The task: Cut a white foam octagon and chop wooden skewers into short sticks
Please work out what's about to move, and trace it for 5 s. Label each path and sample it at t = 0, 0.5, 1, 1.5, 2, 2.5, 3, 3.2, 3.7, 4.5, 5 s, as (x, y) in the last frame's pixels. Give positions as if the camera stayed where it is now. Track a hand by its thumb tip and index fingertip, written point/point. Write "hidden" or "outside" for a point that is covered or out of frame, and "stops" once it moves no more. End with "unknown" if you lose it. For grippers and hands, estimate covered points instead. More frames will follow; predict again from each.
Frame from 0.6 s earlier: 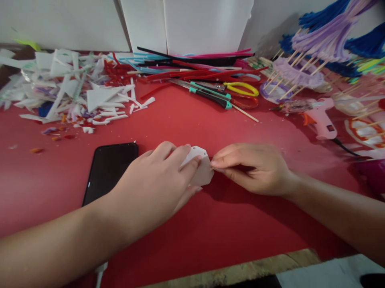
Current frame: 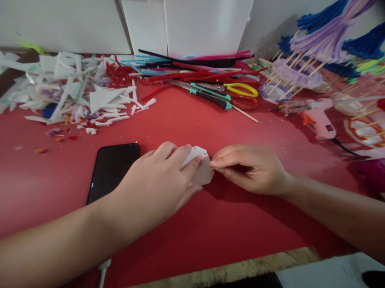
white foam octagon: (196, 166) (196, 166) (196, 166) (196, 165) (196, 165) (196, 166) (196, 166) (196, 166) (196, 166) (219, 162) (223, 167)
short wooden stick: (213, 168) (213, 168) (213, 168) (212, 168) (211, 168) (212, 168) (211, 168) (213, 167) (235, 136) (237, 131) (235, 132)
left hand: (197, 179)/(203, 159) (197, 178)/(204, 160) (198, 179)/(204, 160) (196, 179)/(204, 159) (195, 180)/(202, 158) (196, 181)/(203, 158) (196, 181)/(202, 157) (197, 180)/(201, 158) (200, 187)/(194, 155) (204, 179)/(212, 140) (209, 187)/(213, 141)
right hand: (222, 168)/(212, 170) (221, 167)/(212, 170) (220, 167)/(210, 170) (222, 168)/(211, 172) (220, 168)/(209, 170) (220, 168)/(210, 172) (219, 167)/(209, 170) (216, 168)/(209, 170) (234, 135)/(233, 129) (238, 132)/(236, 123) (236, 133)/(234, 123)

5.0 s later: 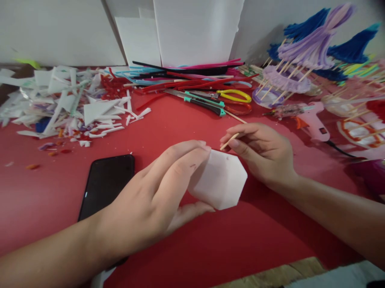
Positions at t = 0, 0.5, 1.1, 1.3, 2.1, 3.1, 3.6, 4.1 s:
white foam octagon: (218, 179) (183, 164) (201, 181) (194, 185) (196, 185) (195, 186) (194, 182) (196, 183)
short wooden stick: (229, 142) (228, 141) (230, 141) (223, 154) (210, 162) (208, 166) (225, 149) (212, 161)
left hand: (205, 200)/(206, 154) (196, 183)/(206, 142) (200, 201)/(210, 164) (192, 202)/(203, 172) (195, 202)/(204, 173) (193, 202)/(204, 172) (196, 208)/(194, 169) (196, 204)/(204, 182)
right hand: (230, 142)/(228, 133) (230, 142)/(226, 134) (230, 143)/(227, 136) (224, 154)/(216, 151) (215, 161)/(202, 161) (214, 167)/(202, 167) (225, 151)/(224, 144) (215, 161)/(211, 161)

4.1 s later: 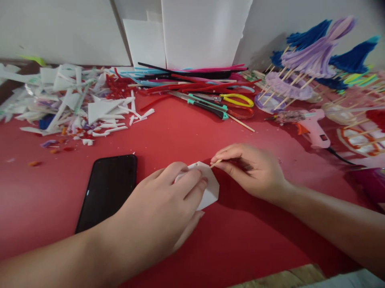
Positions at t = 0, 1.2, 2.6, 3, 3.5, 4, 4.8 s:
white foam octagon: (198, 185) (198, 185) (199, 185) (199, 186) (198, 185) (193, 179) (192, 178)
short wooden stick: (215, 164) (211, 167) (211, 166) (210, 167) (211, 167) (219, 160) (213, 173)
left hand: (199, 206)/(206, 184) (201, 204)/(206, 186) (203, 205)/(206, 186) (202, 205)/(206, 188) (202, 205)/(207, 185) (197, 198)/(200, 178) (195, 197)/(200, 178)
right hand: (218, 164)/(215, 163) (217, 165)/(212, 168) (214, 167)/(212, 165) (213, 168)/(211, 167) (213, 169)/(210, 168) (222, 164)/(219, 162) (221, 174)/(213, 174)

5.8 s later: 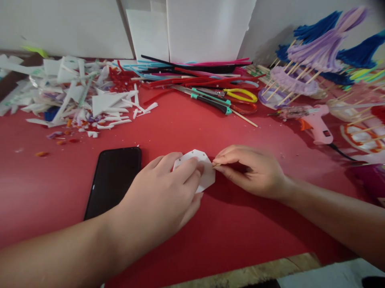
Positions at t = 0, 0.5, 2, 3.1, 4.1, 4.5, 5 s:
white foam octagon: (195, 171) (195, 171) (197, 171) (203, 173) stops
short wooden stick: (215, 166) (216, 166) (231, 152) (219, 155) (219, 156) stops
right hand: (220, 167)/(215, 167) (221, 168)/(216, 167) (232, 151)/(227, 148) (222, 156)/(219, 152) (223, 159)/(219, 157) stops

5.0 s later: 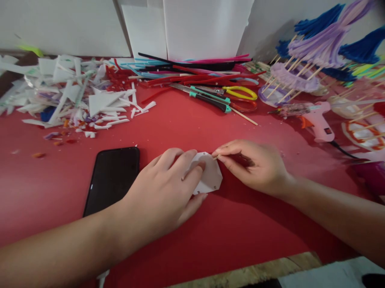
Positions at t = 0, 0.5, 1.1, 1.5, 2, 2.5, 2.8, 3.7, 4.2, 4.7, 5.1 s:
white foam octagon: (202, 173) (202, 173) (203, 173) (202, 173) (203, 173) (202, 173) (202, 173) (203, 173) (197, 166) stops
short wooden stick: (217, 157) (217, 157) (220, 157) (218, 156) (219, 157) (218, 153) (216, 156) (228, 142) (221, 153) (216, 161) (215, 160)
left hand: (201, 188)/(203, 166) (201, 188)/(203, 166) (201, 188)/(202, 166) (201, 188)/(202, 166) (201, 188)/(202, 167) (200, 188)/(203, 166) (200, 188)/(203, 166) (200, 189)/(203, 166) (199, 180)/(193, 160) (196, 180)/(193, 160) (196, 180)/(193, 160)
right hand: (221, 157)/(217, 156) (221, 157)/(217, 156) (219, 158)/(220, 157) (219, 157)/(218, 157) (219, 156)/(216, 159) (220, 153)/(215, 154) (219, 157)/(213, 158) (226, 143)/(227, 140) (223, 155)/(218, 143) (221, 160)/(213, 160) (220, 160)/(212, 160)

